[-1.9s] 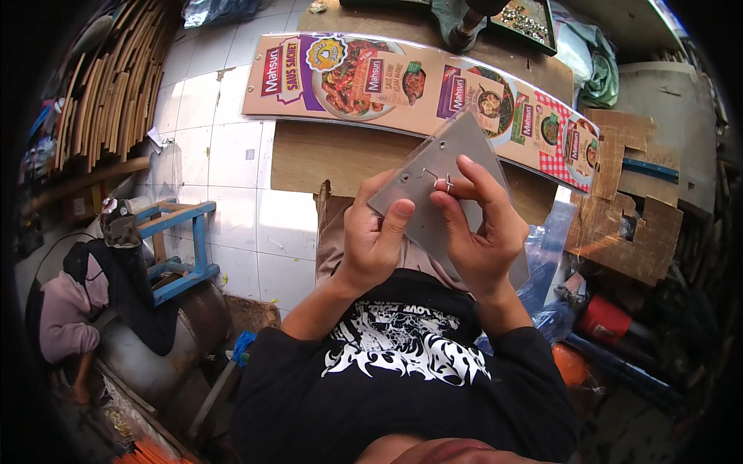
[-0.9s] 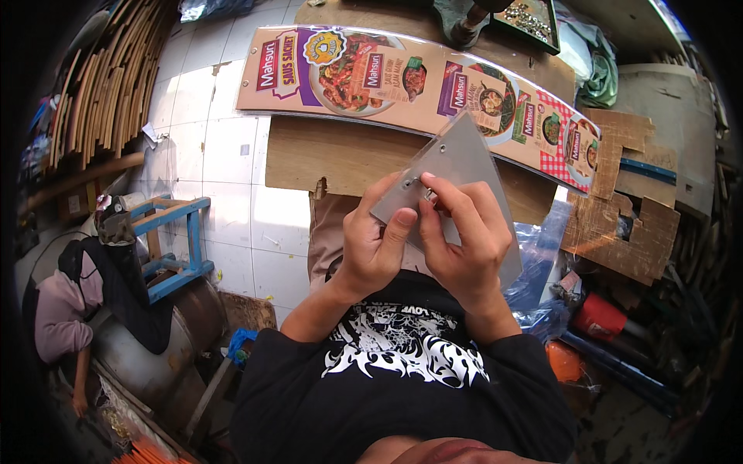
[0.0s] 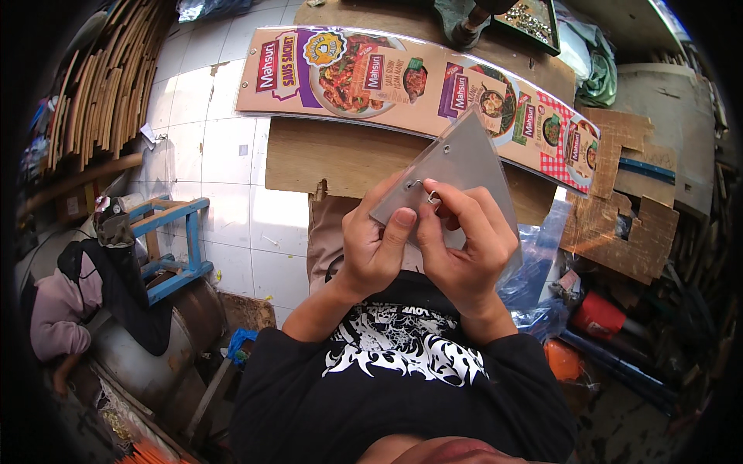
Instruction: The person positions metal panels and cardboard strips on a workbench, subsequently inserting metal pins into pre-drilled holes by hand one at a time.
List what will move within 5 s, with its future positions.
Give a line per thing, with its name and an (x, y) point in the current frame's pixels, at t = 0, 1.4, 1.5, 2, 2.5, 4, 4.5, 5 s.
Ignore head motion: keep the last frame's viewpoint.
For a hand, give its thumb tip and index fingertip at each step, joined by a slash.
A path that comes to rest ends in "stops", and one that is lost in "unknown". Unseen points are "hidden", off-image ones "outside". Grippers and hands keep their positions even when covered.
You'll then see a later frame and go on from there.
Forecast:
gray translucent panel with eyelets: (450, 200) (443, 210) (442, 211) (425, 217) (424, 216) (423, 218) (438, 218) (456, 224)
small bent metal wire pin: (431, 194) (473, 176) (472, 176) (451, 181) (442, 194) (442, 192) (437, 193) (430, 190)
left hand: (408, 213)/(405, 171) (411, 224)/(407, 184) (411, 226)/(407, 183) (392, 242)/(409, 176) (390, 243)/(410, 178) (390, 247)/(405, 176) (387, 247)/(403, 175) (382, 247)/(392, 172)
right hand: (431, 208)/(434, 181) (463, 188)/(468, 167) (462, 190)/(467, 170) (441, 199)/(446, 180) (438, 202)/(442, 183) (435, 199)/(441, 180) stops

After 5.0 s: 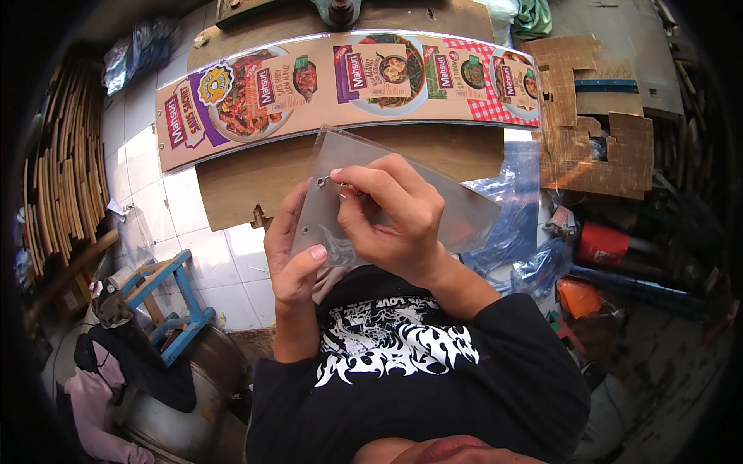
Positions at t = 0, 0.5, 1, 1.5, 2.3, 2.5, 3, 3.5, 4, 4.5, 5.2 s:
gray translucent panel with eyelets: (389, 206) (396, 204) (376, 208) (368, 211) stops
small bent metal wire pin: (341, 184) (357, 175) (351, 193) (347, 196) (351, 189) (343, 195) (348, 188) (347, 185) (350, 180) (354, 174) (366, 162)
left hand: (316, 256)/(311, 177) (319, 247)/(313, 173) (326, 243)/(333, 175) (322, 246)/(330, 178) (324, 251)/(330, 181) (325, 250)/(330, 181) (325, 249)/(331, 181) (323, 248)/(329, 179) stops
right hand: (349, 189)/(343, 174) (360, 185)/(356, 166) (355, 201)/(348, 185) (348, 204)/(341, 189) (355, 197)/(347, 181) (345, 204)/(337, 189) (351, 196)/(343, 183) (350, 194)/(343, 181) (354, 185)/(347, 175) (358, 182)/(354, 170) (369, 169)/(363, 159)

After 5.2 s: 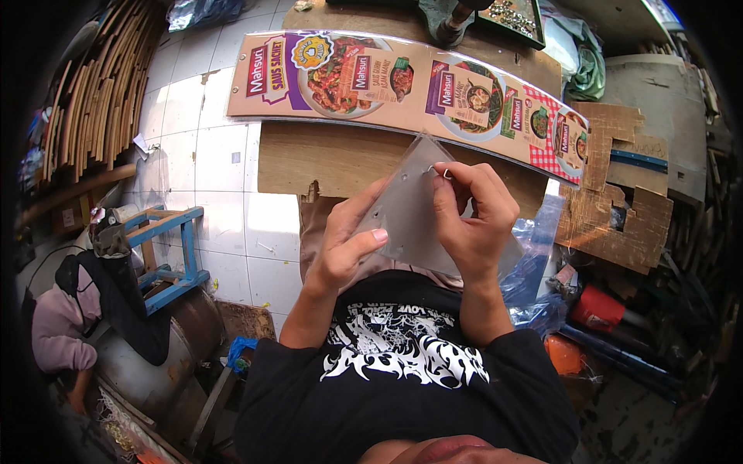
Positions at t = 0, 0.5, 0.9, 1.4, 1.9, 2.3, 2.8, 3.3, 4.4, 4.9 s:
small bent metal wire pin: (443, 173) (441, 171) (446, 168) (450, 161) (454, 157) (451, 155) (457, 152) (463, 154) (476, 148) (445, 164)
right hand: (443, 180)/(443, 169) (439, 178)/(441, 167) (448, 174)/(446, 164) (450, 170)/(450, 158) (456, 164)/(456, 152) (453, 163)/(454, 151) (456, 160)/(457, 148) (462, 161)/(463, 148) (468, 153)/(473, 145) (429, 174)/(441, 155)

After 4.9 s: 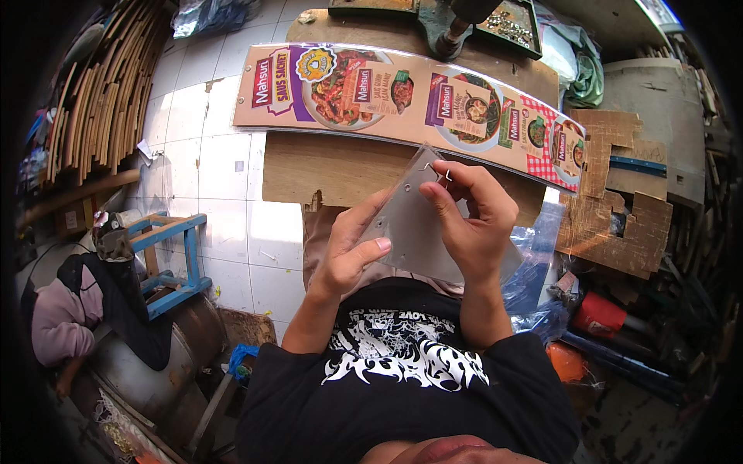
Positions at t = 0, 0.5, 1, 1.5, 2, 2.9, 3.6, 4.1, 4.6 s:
small bent metal wire pin: (443, 174) (422, 187) (423, 185) (424, 180) (425, 176) (439, 176) (445, 170) (444, 175) (440, 170)
right hand: (428, 184)/(440, 165) (418, 191)/(423, 180) (419, 188)/(424, 179) (420, 184)/(425, 176) (423, 179)/(429, 174) (434, 181)/(439, 175) (440, 173)/(444, 167) stops

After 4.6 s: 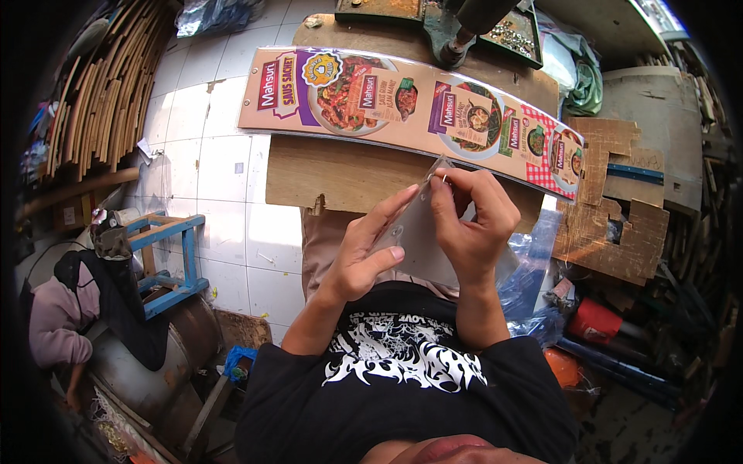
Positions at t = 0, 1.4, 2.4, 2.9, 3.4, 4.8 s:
small bent metal wire pin: (442, 177) (462, 175) (445, 177) (445, 173) (441, 176) (445, 191)

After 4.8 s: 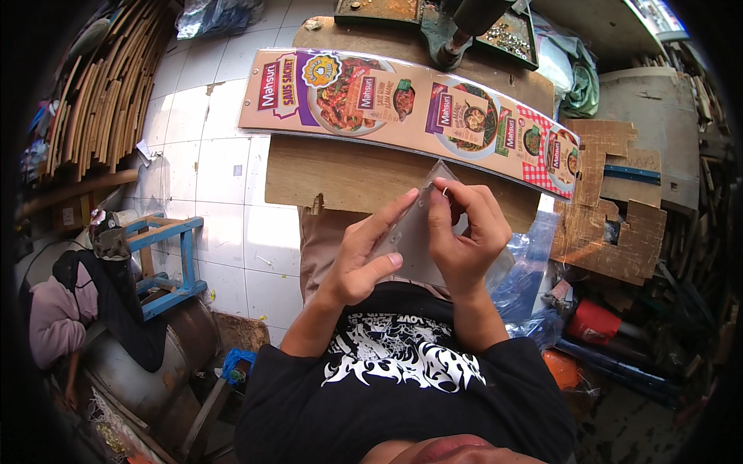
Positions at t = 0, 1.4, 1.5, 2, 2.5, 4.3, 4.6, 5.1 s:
gray translucent panel with eyelets: (432, 235) (431, 233) (455, 230) stops
small bent metal wire pin: (442, 189) (455, 177) (452, 177) (414, 167) (411, 163) (395, 171) (411, 165) (410, 195)
left hand: (395, 264)/(409, 189) (374, 244)/(379, 181) (364, 237)/(368, 177) (413, 191)/(414, 161) (410, 179)/(406, 162) (381, 187)/(388, 161) (377, 192)/(379, 158) (393, 201)/(395, 166)
right hand: (437, 193)/(443, 179) (459, 186)/(442, 187) (453, 185)/(437, 185) (422, 171)/(414, 166) (420, 164)/(414, 160) (396, 176)/(395, 168) (405, 169)/(410, 158) (402, 204)/(411, 181)

